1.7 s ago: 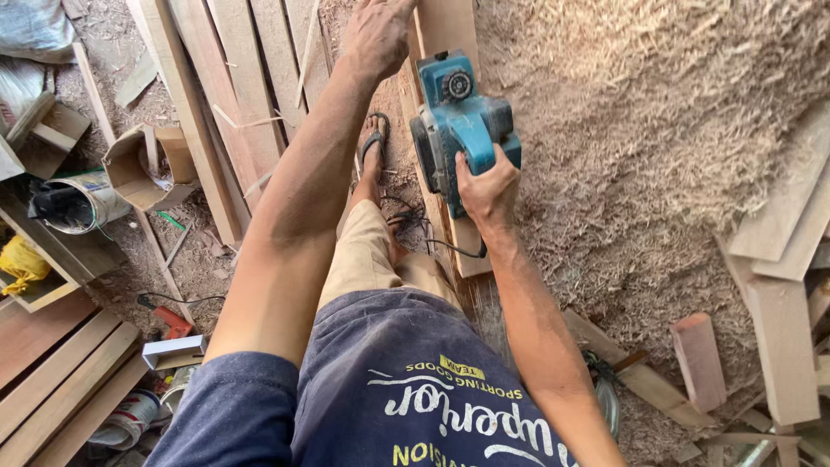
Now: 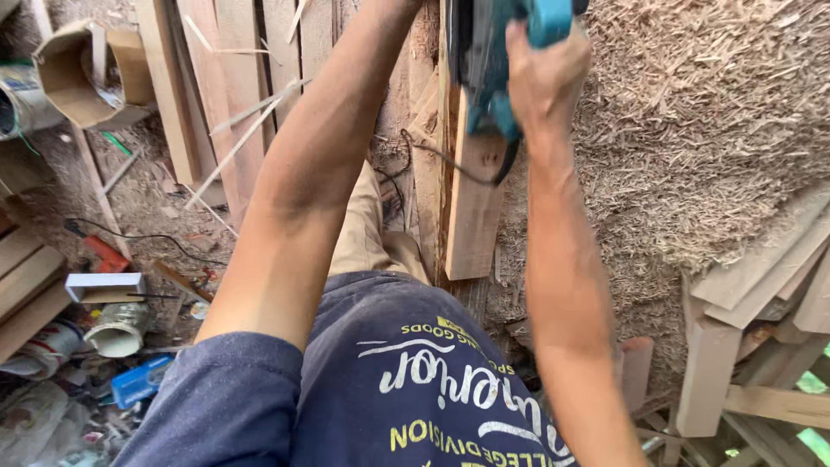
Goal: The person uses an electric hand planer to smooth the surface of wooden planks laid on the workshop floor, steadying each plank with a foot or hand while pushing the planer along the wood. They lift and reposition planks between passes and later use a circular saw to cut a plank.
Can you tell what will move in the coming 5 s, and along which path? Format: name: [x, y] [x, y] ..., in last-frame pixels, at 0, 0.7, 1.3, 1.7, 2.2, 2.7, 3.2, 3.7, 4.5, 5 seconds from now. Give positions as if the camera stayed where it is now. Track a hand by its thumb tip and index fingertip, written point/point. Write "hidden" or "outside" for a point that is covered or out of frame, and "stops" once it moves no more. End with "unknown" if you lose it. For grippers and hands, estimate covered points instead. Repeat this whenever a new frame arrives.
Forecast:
teal electric hand planer: [510, 39] [485, 261] [521, 44] [520, 15] [485, 309] [515, 167] [533, 16] [479, 300] [524, 89] [513, 61]
left hand: outside/[501, 2] [520, 36]/[504, 41] outside [426, 56]/[426, 35] [463, 79]/[457, 39] [456, 69]/[456, 30] [442, 49]/[452, 35] [462, 77]/[454, 33] [438, 45]/[445, 44] [430, 35]/[451, 41]
right hand: [513, 34]/[522, 39] [485, 288]/[490, 290] [528, 53]/[532, 69] outside/[545, 1] [481, 332]/[488, 333] [509, 191]/[518, 192] outside/[550, 6] [471, 322]/[478, 320] [512, 103]/[524, 106] [515, 56]/[530, 45]

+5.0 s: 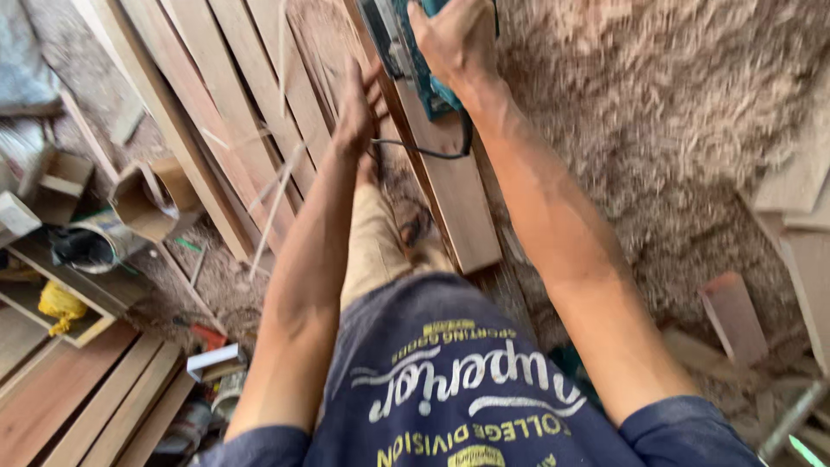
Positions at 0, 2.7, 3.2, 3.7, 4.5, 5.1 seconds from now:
teal electric hand planer: [418, 36] [480, 215] [481, 264] [468, 191] outside [497, 223]
right hand: [415, 31]/[428, 14] [478, 241]/[490, 239] [483, 291]/[492, 285] [474, 219]/[487, 220] outside [507, 253]/[514, 254]

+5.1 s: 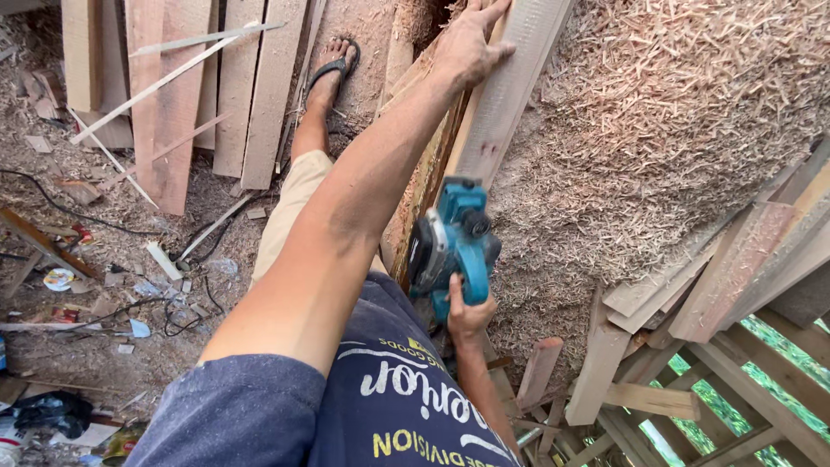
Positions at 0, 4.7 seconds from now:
teal electric hand planer: [456, 246] [480, 190]
left hand: [509, 49]/outside [419, 28]/[417, 41]
right hand: [455, 276]/[457, 279] [475, 211]/[478, 213]

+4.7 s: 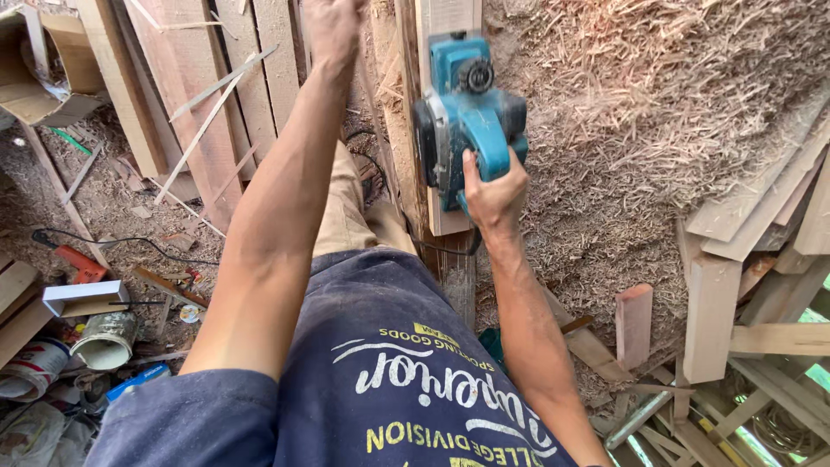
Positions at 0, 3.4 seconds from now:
teal electric hand planer: [469, 127] [469, 182]
right hand: [468, 152]/[477, 154] [460, 211]/[470, 217]

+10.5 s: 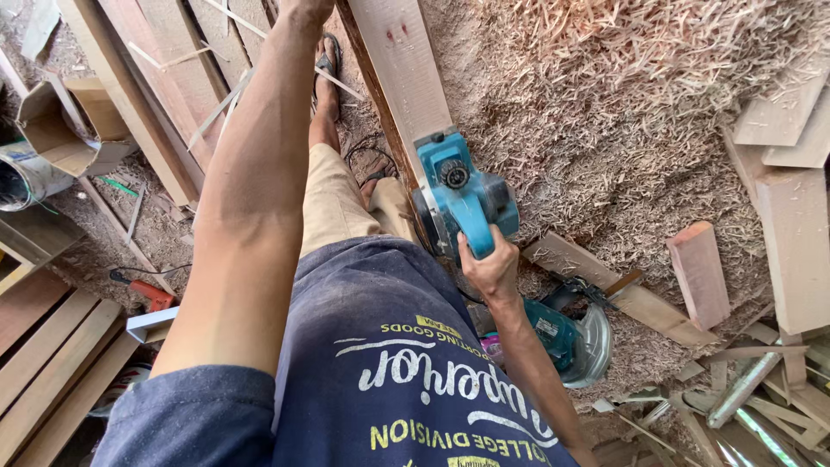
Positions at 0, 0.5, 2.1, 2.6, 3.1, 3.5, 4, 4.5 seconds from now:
teal electric hand planer: [463, 205] [441, 100] [450, 149] [459, 197] [421, 71] outside outside [410, 137]
right hand: [461, 234]/[473, 239] [435, 135]/[451, 143] [452, 188]/[463, 188] [462, 227]/[477, 234] [425, 106]/[443, 110] outside outside [400, 172]/[415, 161]

